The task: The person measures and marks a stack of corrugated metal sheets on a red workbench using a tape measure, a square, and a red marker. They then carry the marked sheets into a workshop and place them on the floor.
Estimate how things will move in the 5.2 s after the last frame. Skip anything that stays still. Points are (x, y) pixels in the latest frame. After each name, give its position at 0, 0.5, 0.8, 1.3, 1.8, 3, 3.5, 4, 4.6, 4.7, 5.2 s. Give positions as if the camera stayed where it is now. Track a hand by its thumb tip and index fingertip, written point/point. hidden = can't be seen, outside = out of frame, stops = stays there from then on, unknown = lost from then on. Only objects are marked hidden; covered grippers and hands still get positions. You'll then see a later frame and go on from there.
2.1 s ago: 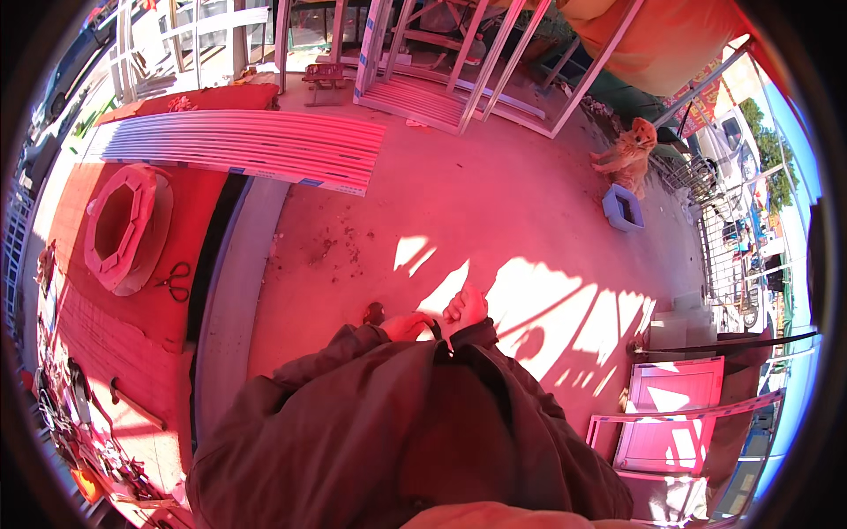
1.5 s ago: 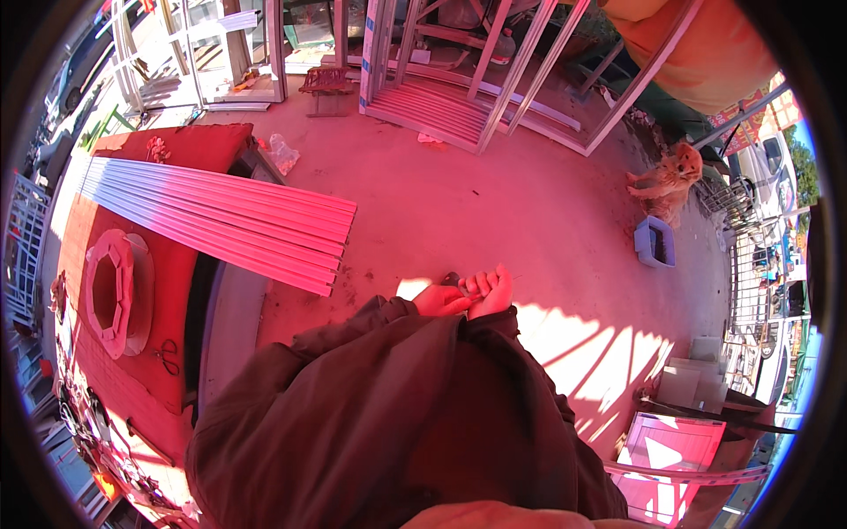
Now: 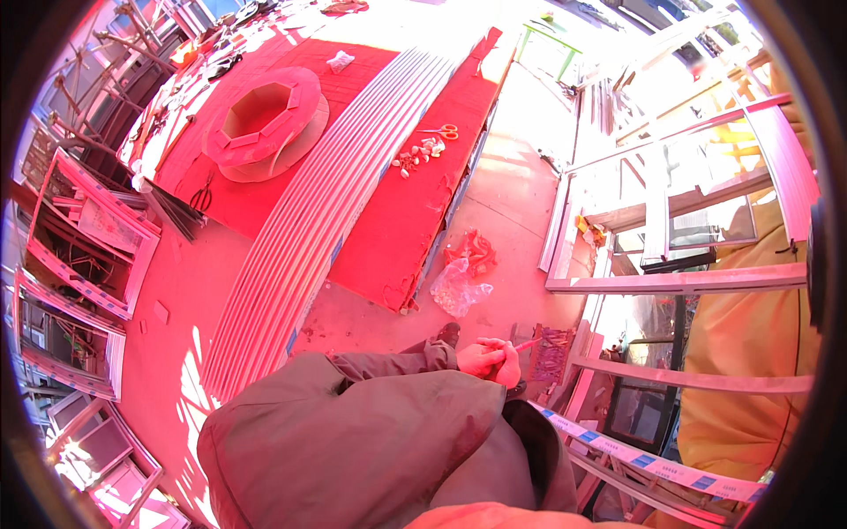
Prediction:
red marker: (524, 346) (576, 238) (589, 175) (582, 136) (571, 77) (516, 14) outside outside (312, 12) (305, 18) (317, 8)
tape measure with yellow blade: hidden hidden hidden hidden hidden hidden (305, 4) (305, 4) (305, 4) (305, 8) (325, 1)
left hand: (505, 350)/(508, 363) (536, 244)/(535, 250) (536, 205)/(536, 215) (544, 80)/(545, 88) outside outside outside outside/(411, 0) (424, 24)/(431, 26) (424, 20)/(429, 21) (406, 5)/(406, 9)
right hand: (506, 343)/(485, 343) (571, 228)/(567, 241) (575, 180)/(579, 183) (575, 133)/(577, 142) (563, 75)/(568, 81) (511, 15)/(514, 16) outside outside (317, 12)/(310, 14) (309, 18)/(298, 18) (319, 9)/(321, 12)

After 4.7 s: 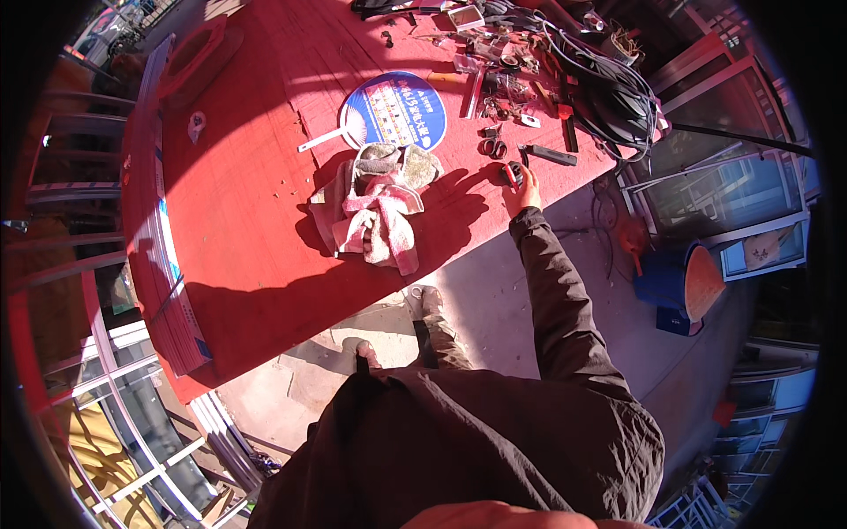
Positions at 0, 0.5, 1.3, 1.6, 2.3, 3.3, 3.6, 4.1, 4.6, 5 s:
red marker: (512, 181) (487, 197) (258, 468) (219, 462) (155, 409) (123, 280) (123, 265) (135, 308) (142, 295) (142, 287)
tape measure with yellow blade: (512, 173) (467, 210) (258, 492) (216, 481) (151, 435) (103, 296) (101, 254) (106, 224) (116, 216) (125, 204)
left hand: (348, 391)/(343, 397) (374, 390)/(373, 386) (267, 474)/(272, 459) (229, 465)/(238, 455) (169, 429)/(171, 424) (116, 297)/(121, 300) (114, 255)/(117, 258) (121, 228)/(124, 228) (133, 220)/(134, 220) (144, 211)/(145, 210)
right hand: (504, 188)/(522, 167) (471, 194)/(473, 203) (268, 478)/(273, 479) (229, 472)/(233, 470) (161, 423)/(162, 418) (119, 281)/(122, 287) (120, 259)/(120, 266) (137, 298)/(137, 298) (142, 290)/(144, 285) (139, 282)/(149, 289)

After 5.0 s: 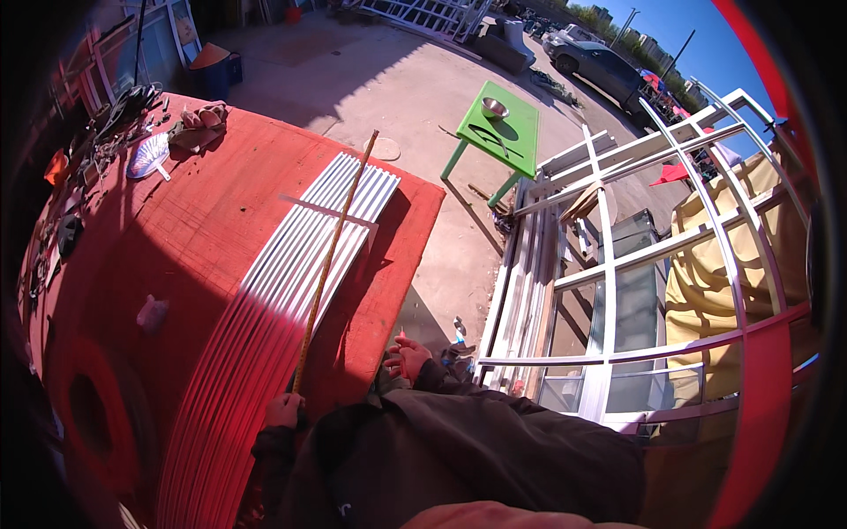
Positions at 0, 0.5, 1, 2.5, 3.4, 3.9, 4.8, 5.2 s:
tape measure with yellow blade: (294, 414) (283, 406) (305, 401) (318, 403) stops
left hand: (296, 395)/(302, 403) (287, 389)/(292, 396) (310, 385)/(314, 392) (321, 391)/(323, 397) stops
right hand: (400, 348)/(398, 334) (385, 346)/(381, 350) stops

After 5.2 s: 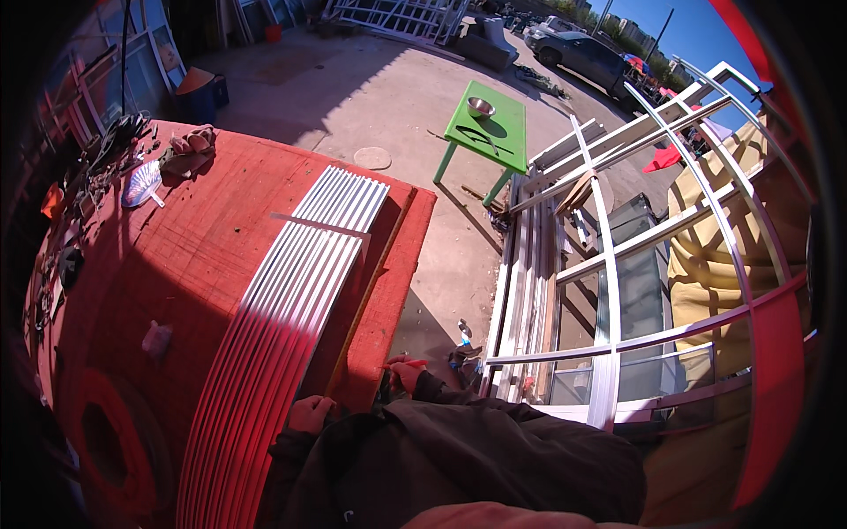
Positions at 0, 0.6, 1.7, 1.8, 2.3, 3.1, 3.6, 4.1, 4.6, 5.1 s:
red marker: (414, 362) (414, 364) (441, 211) (442, 222) (332, 407) hidden hidden (363, 335) (391, 329) (401, 321)
tape measure with yellow blade: (326, 414) (327, 414) (347, 412) (352, 417) (352, 416) (348, 422) (349, 420) stops
left hand: (328, 400)/(330, 405) (330, 401)/(333, 406) (353, 408)/(353, 414) (355, 412)/(355, 419) (359, 409)/(359, 416) (354, 414)/(354, 422) stops
right hand: (390, 364)/(387, 360) (391, 364)/(388, 363) (432, 228)/(410, 217) (430, 271)/(409, 262) outside/(405, 513) outside outside (361, 339)/(340, 335) (380, 319)/(368, 320) (371, 324)/(361, 316)

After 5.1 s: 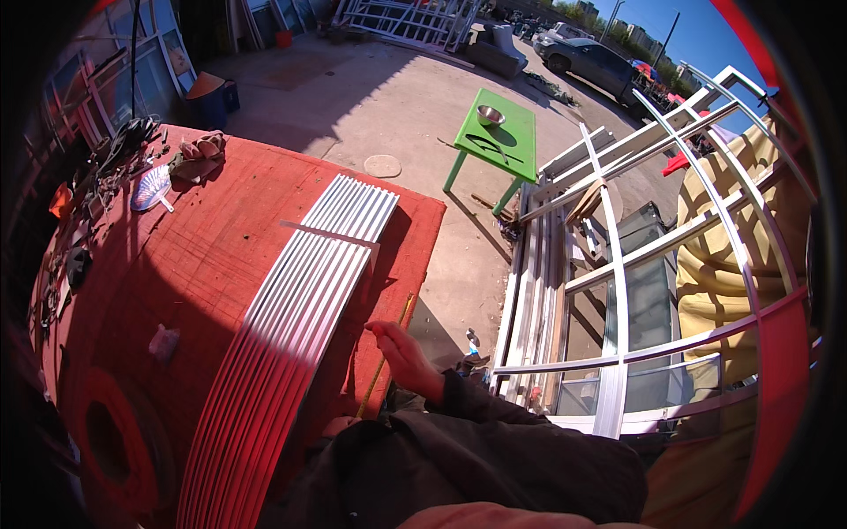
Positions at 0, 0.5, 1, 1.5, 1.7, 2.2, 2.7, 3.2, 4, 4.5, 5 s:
red marker: (408, 334) (425, 324) (457, 305) (506, 400) (526, 404) (406, 363) (404, 366) (368, 342) (373, 325) (375, 321) (381, 297)
tape measure with yellow blade: (352, 423) (352, 423) (352, 425) (350, 426) (357, 423) (352, 428) (346, 426) (340, 421) (349, 409) (363, 377) (359, 378)
left hand: (360, 420)/(356, 425) (358, 420)/(355, 425) (358, 420)/(354, 426) (356, 421)/(352, 427) (361, 419)/(362, 426) (357, 419)/(358, 428) (345, 414)/(351, 422) (339, 408)/(343, 416) (347, 395)/(355, 401) (362, 362)/(368, 367) (357, 364)/(361, 369)
right hand: (378, 336)/(369, 327) (374, 346)/(371, 349) (554, 287)/(515, 312) (675, 395)/(639, 395) (686, 407)/(654, 397) (432, 464)/(449, 446) (406, 497)/(415, 460) (399, 422)/(404, 401) (354, 375)/(355, 372) (365, 332)/(368, 335) (376, 330)/(374, 330)

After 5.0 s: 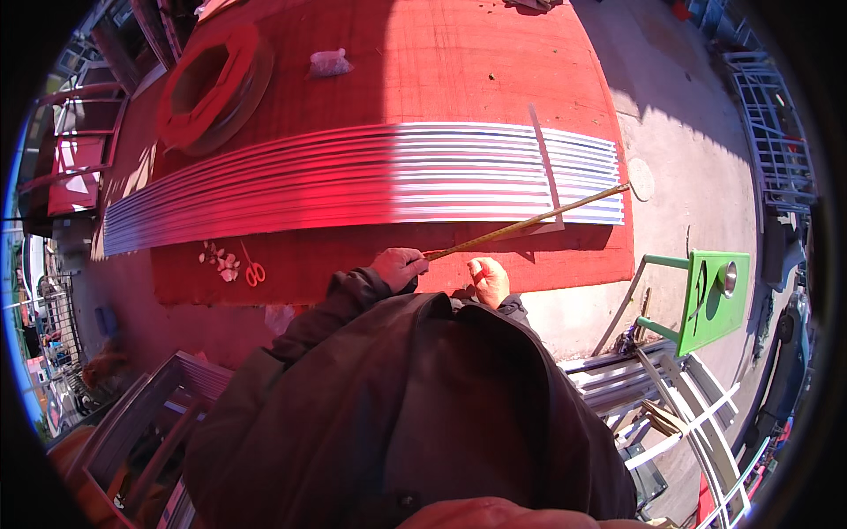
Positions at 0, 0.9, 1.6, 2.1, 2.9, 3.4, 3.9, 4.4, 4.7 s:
red marker: (509, 257) (548, 246) (552, 289) (501, 254) (540, 200) (542, 200) (539, 201) (534, 247) (530, 288)
tape measure with yellow blade: (412, 271) (383, 246) (390, 239) (405, 248) (293, 219) (301, 216) (300, 216) (316, 209) (322, 204)
metal L-shaped square: (548, 172) (551, 182) (602, 267) (579, 263) stops
left hand: (424, 263)/(423, 268) (393, 238)/(392, 249) (405, 231)/(401, 240) (420, 240)/(412, 250) (310, 209)/(305, 213) (316, 204)/(311, 207) (316, 205)/(310, 207) (327, 199)/(318, 200) (331, 193)/(325, 192)
right hand: (472, 264)/(472, 262) (550, 229)/(546, 234) (574, 282)/(571, 276) (487, 245)/(479, 247) (527, 192)/(521, 201) (529, 193)/(524, 202) (526, 194)/(519, 202) (542, 240)/(516, 236) (530, 270)/(518, 267)

